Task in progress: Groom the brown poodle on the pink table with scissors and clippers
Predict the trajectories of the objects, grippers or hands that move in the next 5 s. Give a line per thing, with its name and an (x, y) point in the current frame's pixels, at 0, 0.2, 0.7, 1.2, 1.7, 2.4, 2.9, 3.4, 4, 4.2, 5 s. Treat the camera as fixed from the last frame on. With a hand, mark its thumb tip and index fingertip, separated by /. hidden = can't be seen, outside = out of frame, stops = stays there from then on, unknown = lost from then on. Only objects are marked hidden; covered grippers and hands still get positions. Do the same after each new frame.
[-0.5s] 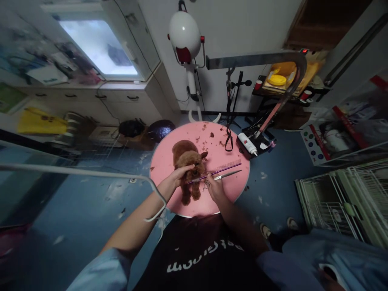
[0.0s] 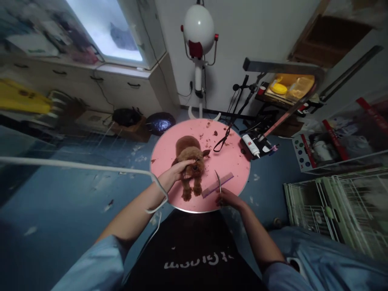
curved silver grooming scissors: (219, 187) (220, 189) (222, 177) (221, 175) (221, 176) (220, 178) (217, 190) (197, 191) (185, 189) (186, 189) (189, 189)
right hand: (216, 195)/(216, 192) (227, 205)/(216, 196) (235, 184)/(221, 185) (233, 181)/(220, 182) (234, 183)/(221, 185) (232, 186)/(219, 186) (217, 200)/(221, 202) (191, 205)/(188, 202) (173, 206)/(175, 196) (175, 206)/(175, 197) (176, 207)/(177, 197)

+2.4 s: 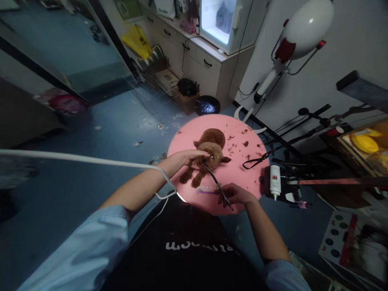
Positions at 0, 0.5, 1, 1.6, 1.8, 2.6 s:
curved silver grooming scissors: (219, 188) (209, 196) (193, 183) (186, 173) (186, 174) (188, 176)
right hand: (225, 206)/(214, 195) (204, 205)/(206, 209) (180, 190)/(180, 186) (167, 179)/(174, 173) (169, 180)/(174, 173) (169, 182)/(176, 174)

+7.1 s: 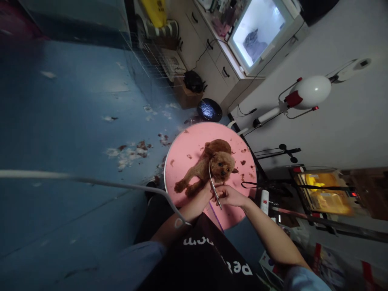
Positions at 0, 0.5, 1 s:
curved silver grooming scissors: (213, 186) (212, 183) (213, 201)
right hand: (216, 204)/(214, 199) (210, 199)/(207, 191) (207, 216)/(213, 219)

